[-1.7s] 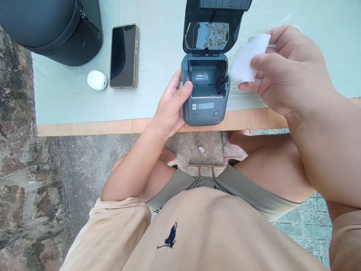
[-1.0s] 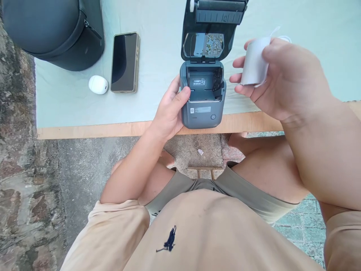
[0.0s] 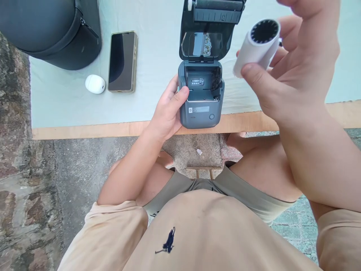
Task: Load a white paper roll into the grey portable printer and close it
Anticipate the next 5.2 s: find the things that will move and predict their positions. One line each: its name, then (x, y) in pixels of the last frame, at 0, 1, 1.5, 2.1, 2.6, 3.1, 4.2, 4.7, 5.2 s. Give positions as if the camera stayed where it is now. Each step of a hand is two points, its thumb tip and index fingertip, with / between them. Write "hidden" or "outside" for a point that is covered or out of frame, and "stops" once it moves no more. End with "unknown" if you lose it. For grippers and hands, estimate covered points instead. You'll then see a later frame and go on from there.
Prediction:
grey portable printer: (201, 89) (196, 87) (200, 88) (202, 94) (202, 96) (202, 96) (202, 91) stops
white paper roll with wide black core: (257, 48) (197, 93) (203, 97) (206, 111) (202, 121) (203, 121) (205, 95) (206, 95) (263, 48)
left hand: (190, 80)/(195, 75) (189, 82)/(193, 76) (197, 110)/(185, 63) (203, 110)/(188, 64) (193, 91)/(197, 79) (181, 75)/(199, 79) (190, 82)/(195, 80) (191, 85)/(199, 81) (187, 83)/(193, 76)
right hand: (235, 72)/(254, 11) (195, 108)/(202, 109) (205, 102)/(210, 79) (209, 101)/(210, 89) (206, 108)/(201, 67) unknown

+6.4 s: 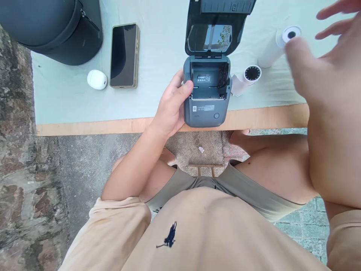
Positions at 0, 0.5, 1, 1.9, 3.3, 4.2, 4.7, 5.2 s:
white paper roll with narrow core: (279, 45) hidden hidden hidden (202, 91) (209, 98) (208, 115) (208, 118)
left hand: (193, 75)/(201, 70) (193, 74)/(200, 70) (193, 74)/(199, 70) (195, 75)/(200, 70) (191, 78)/(200, 72) (211, 108)/(201, 66) (211, 116)/(202, 64) (200, 85)/(205, 65)

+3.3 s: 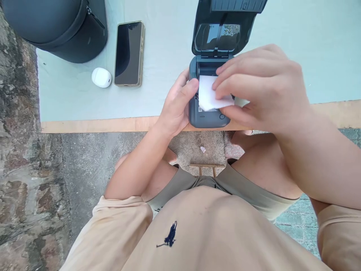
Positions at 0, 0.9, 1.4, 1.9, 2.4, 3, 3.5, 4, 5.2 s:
white paper roll with narrow core: (212, 91) (217, 98) (215, 116) (216, 119) (215, 119) (216, 116) (213, 117) (215, 87) (307, 33)
left hand: (196, 77)/(206, 72) (217, 108)/(206, 65) (216, 117)/(207, 63) (207, 85)/(210, 64) (205, 85)/(210, 64) (188, 67)/(211, 57) (189, 65)/(206, 52) (201, 82)/(203, 64) (206, 79)/(205, 57)
right hand: (220, 99)/(222, 102) (244, 74)/outside (229, 98)/(223, 93) (224, 99)/(213, 75) (219, 101)/(213, 71) (232, 82)/(214, 65) (220, 105)/(213, 59) (251, 44)/(247, 50) (299, 38)/(294, 36)

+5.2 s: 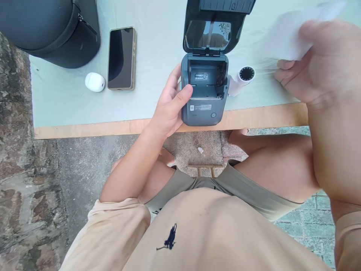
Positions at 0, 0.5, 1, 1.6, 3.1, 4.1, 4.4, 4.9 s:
grey portable printer: (205, 83) (206, 82) (206, 83) (205, 83) (203, 86) (206, 88) (205, 88) (205, 92)
white paper roll with wide black core: (241, 80) (241, 80) (241, 80) (262, 62) (205, 81) (208, 96) (206, 110) (204, 117)
white paper roll with narrow core: (290, 36) (273, 52) (275, 46) stops
left hand: (195, 81)/(195, 61) (196, 82)/(196, 65) (195, 82)/(198, 65) (198, 83)/(197, 62) (193, 84)/(195, 62) (204, 108)/(196, 60) (203, 109)/(191, 63) (194, 89)/(201, 75)
right hand: (283, 41)/(279, 39) (263, 74)/(270, 32) (242, 92)/(244, 60) (261, 63)/(251, 56) (215, 80)/(213, 85) (229, 59)/(225, 11) (212, 100)/(211, 91) (205, 106)/(201, 66)

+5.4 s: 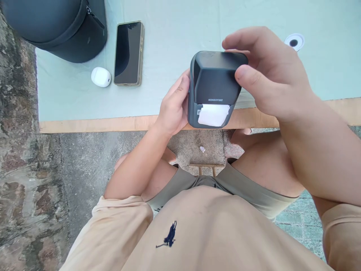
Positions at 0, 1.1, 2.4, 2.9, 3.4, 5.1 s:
grey portable printer: (216, 88) (213, 80) (216, 82) (215, 84) (215, 82) (218, 82)
white paper roll with wide black core: (213, 114) (209, 80) (222, 80) hidden hidden (344, 31)
left hand: (186, 66)/(209, 69) (202, 74)/(207, 70) (204, 75)/(210, 68) (203, 73)/(209, 69) (203, 71)/(211, 70) (208, 69)/(212, 69)
right hand: (231, 72)/(216, 52) (253, 24)/(281, 26) (226, 94)/(217, 84) (236, 81)/(231, 45) unknown

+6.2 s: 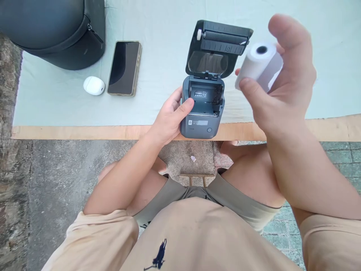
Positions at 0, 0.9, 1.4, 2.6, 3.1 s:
white paper roll with narrow core: (257, 66) (201, 97) (209, 93) (203, 106) (205, 112)
left hand: (197, 93)/(200, 89) (187, 86)/(193, 95) (194, 93)/(200, 87) (205, 120)/(197, 89) (205, 127)/(190, 78)
right hand: (233, 86)/(255, 26) (210, 95)/(199, 98) (213, 98)/(210, 95) (207, 114)/(211, 92) (234, 79)/(245, 11)

